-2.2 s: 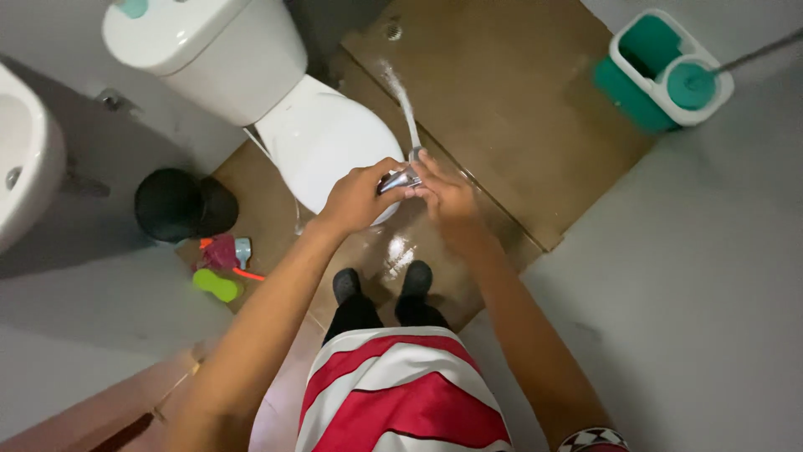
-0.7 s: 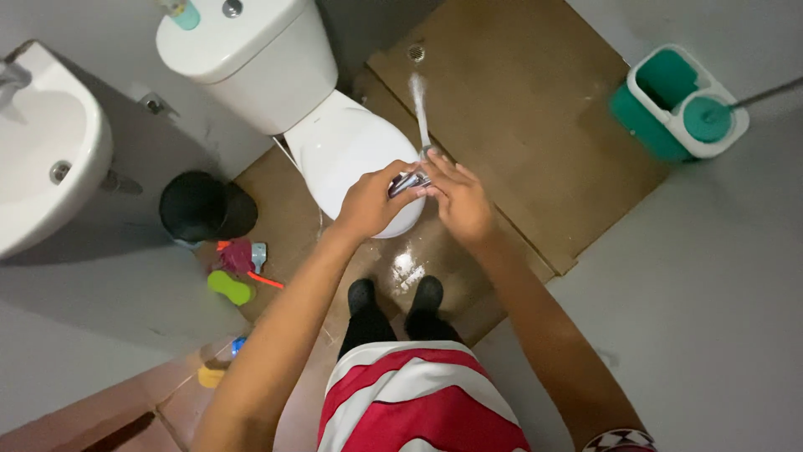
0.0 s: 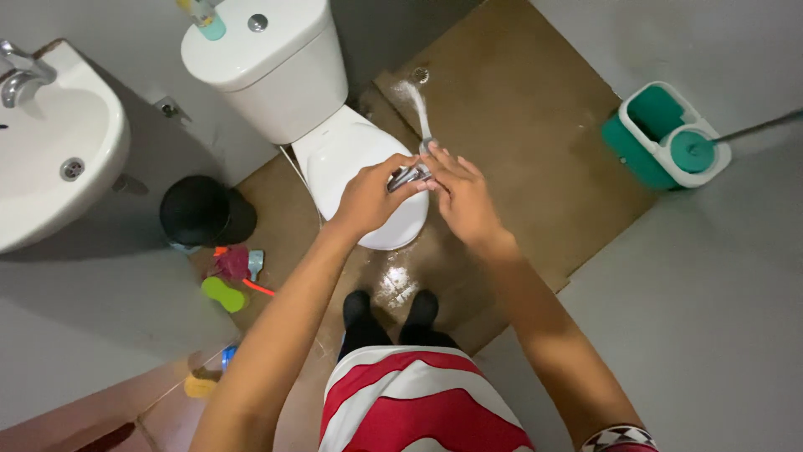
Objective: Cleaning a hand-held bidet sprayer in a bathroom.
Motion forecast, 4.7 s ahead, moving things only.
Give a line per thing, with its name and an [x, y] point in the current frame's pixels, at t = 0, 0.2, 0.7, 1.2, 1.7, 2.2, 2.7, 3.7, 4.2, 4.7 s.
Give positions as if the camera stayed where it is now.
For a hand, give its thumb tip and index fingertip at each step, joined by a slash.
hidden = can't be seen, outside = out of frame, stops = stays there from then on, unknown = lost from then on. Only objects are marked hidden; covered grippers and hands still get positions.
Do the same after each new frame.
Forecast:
chrome bidet sprayer: [412, 175] [414, 169] [442, 172] [471, 187] [533, 223] [548, 235] [446, 208] [380, 214] [382, 225] [413, 239]
left hand: [424, 185]/[414, 164] [426, 181]/[416, 159] [449, 185]/[442, 164] [479, 201]/[472, 180] [540, 238]/[537, 216] [549, 248]/[551, 230] [451, 223]/[452, 202] [388, 231]/[387, 207] [391, 239]/[393, 216] [423, 254]/[418, 225]
right hand: [438, 183]/[423, 152] [438, 180]/[426, 150] [464, 186]/[456, 156] [487, 202]/[484, 173] [541, 239]/[549, 213] [554, 255]/[565, 229] [464, 231]/[463, 200] [398, 230]/[394, 202] [404, 236]/[395, 214] [440, 247]/[424, 228]

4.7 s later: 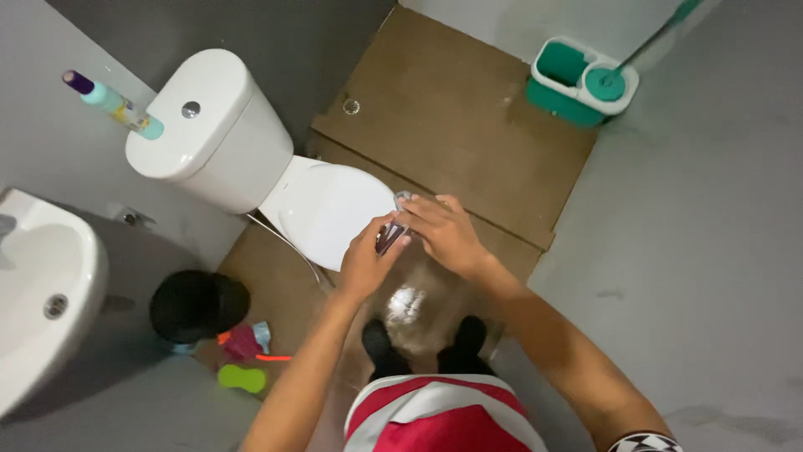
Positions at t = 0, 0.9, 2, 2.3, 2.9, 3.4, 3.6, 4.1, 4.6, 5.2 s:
chrome bidet sprayer: [393, 230] [423, 210] [401, 170] [395, 177] [348, 175] [355, 166] [372, 171] [408, 192] [451, 197] [459, 157]
left hand: [407, 239]/[392, 216] [440, 220]/[423, 200] [413, 176]/[399, 159] [410, 180]/[397, 165] [365, 181]/[346, 161] [373, 175]/[355, 153] [386, 179]/[371, 160] [418, 201]/[409, 184] [457, 207]/[449, 190] [472, 162]/[462, 151]
right hand: [420, 229]/[399, 216] [447, 211]/[430, 194] [418, 173]/[405, 152] [416, 179]/[400, 160] [371, 176]/[350, 156] [379, 168]/[359, 146] [395, 173]/[378, 156] [428, 197]/[415, 176] [468, 209]/[459, 187] [474, 169]/[467, 145]

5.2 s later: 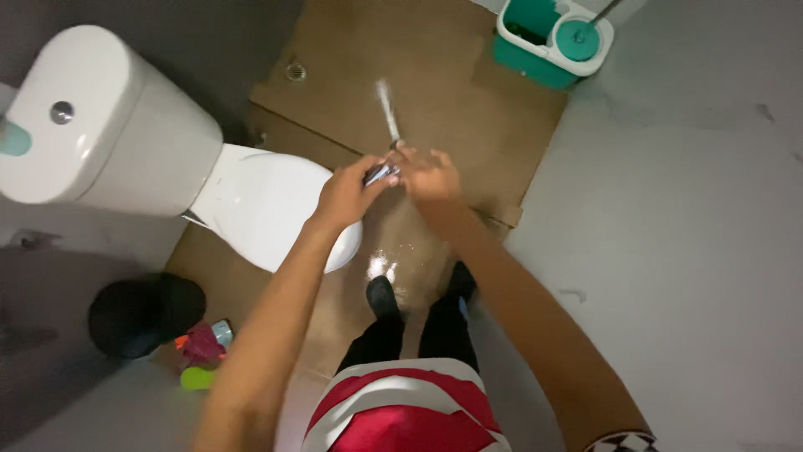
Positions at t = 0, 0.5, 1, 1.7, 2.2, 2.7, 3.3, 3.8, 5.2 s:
chrome bidet sprayer: [383, 171] [412, 159] [460, 194] [430, 177] [370, 179] [338, 188] [359, 187] [369, 189] [390, 332]
left hand: [395, 180]/[385, 164] [422, 168]/[414, 149] [470, 207]/[464, 188] [443, 187]/[432, 171] [383, 185]/[371, 174] [350, 196]/[337, 186] [367, 196]/[360, 178] [378, 204]/[369, 186] [395, 354]/[388, 325]
right hand: [404, 181]/[392, 154] [437, 164]/[423, 143] [477, 208]/[474, 183] [454, 187]/[440, 164] [390, 179]/[377, 163] [362, 188]/[343, 170] [384, 193]/[369, 169] [390, 200]/[379, 176] [411, 339]/[402, 320]

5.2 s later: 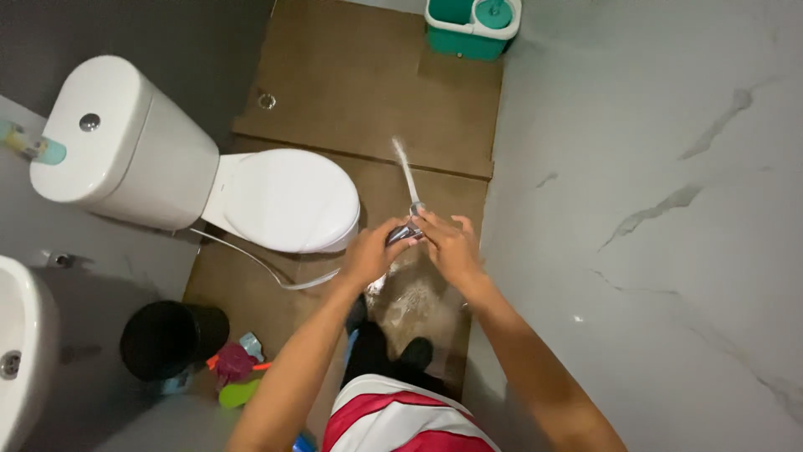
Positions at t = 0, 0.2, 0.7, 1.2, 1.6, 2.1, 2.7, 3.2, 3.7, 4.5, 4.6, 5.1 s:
chrome bidet sprayer: [406, 230] [383, 237] [315, 217] [324, 208] [383, 201] [415, 197] [318, 180] [288, 186] [263, 188] [361, 188] [384, 196] [437, 219]
left hand: [414, 241]/[404, 224] [392, 247]/[383, 227] [323, 226]/[315, 206] [329, 215]/[326, 202] [383, 209]/[386, 193] [417, 204]/[419, 196] [320, 188]/[318, 173] [290, 192]/[292, 177] [267, 195]/[265, 179] [363, 198]/[363, 181] [387, 206]/[390, 188] [439, 229]/[443, 210]
right hand: [425, 238]/[415, 218] [406, 245]/[393, 225] [339, 224]/[323, 201] [345, 216]/[332, 195] [399, 212]/[394, 192] [428, 211]/[428, 191] [337, 189]/[325, 169] [312, 193]/[298, 175] [287, 195]/[270, 175] [385, 203]/[372, 179] [398, 211]/[395, 188] [454, 235]/[453, 217]

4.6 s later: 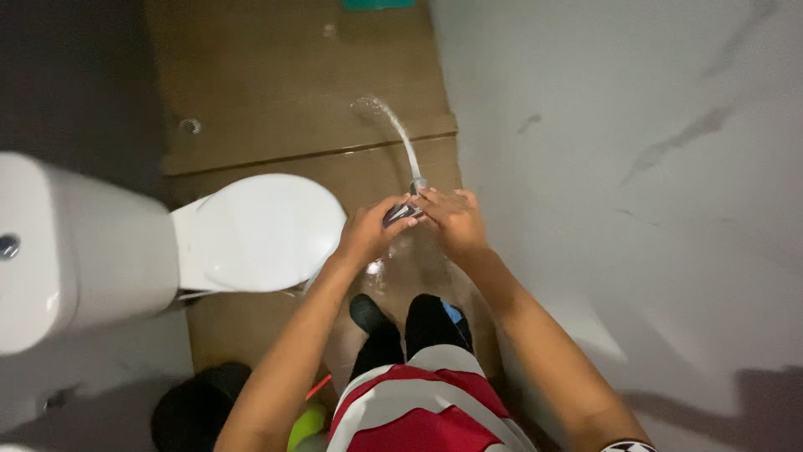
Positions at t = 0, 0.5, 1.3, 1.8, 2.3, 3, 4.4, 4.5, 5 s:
chrome bidet sprayer: [405, 210] [464, 215] [355, 234] [287, 260] [322, 246] [439, 223] [265, 259] [252, 265] [256, 266]
left hand: [416, 221]/[408, 199] [472, 226]/[468, 204] [364, 247]/[354, 224] [299, 270]/[285, 246] [334, 255]/[322, 232] [448, 236]/[440, 213] [278, 269]/[261, 249] [265, 274]/[249, 254] [271, 275]/[253, 255]
right hand: [423, 219]/[414, 198] [483, 224]/[479, 207] [379, 237]/[362, 220] [319, 253]/[293, 243] [352, 244]/[330, 229] [460, 228]/[451, 213] [295, 254]/[270, 241] [283, 258]/[258, 247] [286, 259]/[261, 248]

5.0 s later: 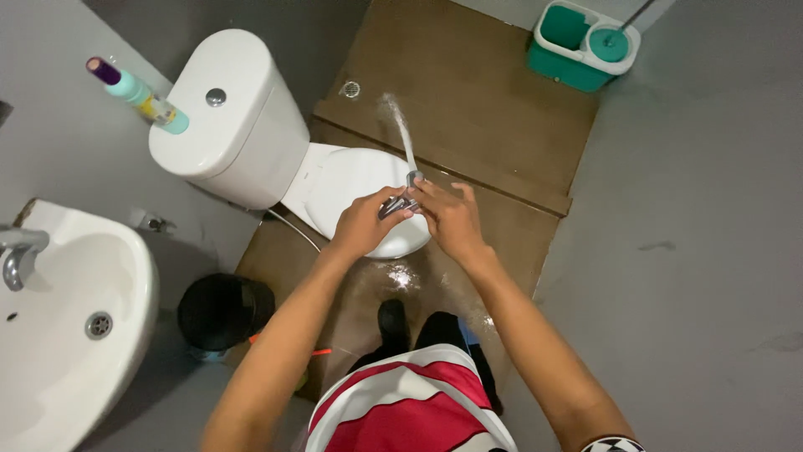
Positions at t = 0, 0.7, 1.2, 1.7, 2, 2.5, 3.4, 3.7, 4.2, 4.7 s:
chrome bidet sprayer: [400, 202] [511, 223] [543, 241] [510, 231] [463, 223] [416, 218] [420, 229] [476, 252] [543, 272] [487, 282]
left hand: [411, 214]/[402, 193] [516, 238]/[513, 216] [550, 255]/[550, 233] [517, 244]/[512, 223] [469, 238]/[466, 218] [424, 232]/[417, 209] [430, 242]/[422, 218] [484, 268]/[478, 245] [549, 286]/[546, 265] [496, 300]/[493, 275]
right hand: [421, 210]/[412, 190] [527, 239]/[527, 219] [558, 260]/[558, 237] [530, 249]/[525, 227] [485, 240]/[476, 217] [444, 232]/[428, 208] [443, 237]/[432, 217] [496, 266]/[490, 247] [567, 287]/[558, 267] [507, 301]/[502, 278]

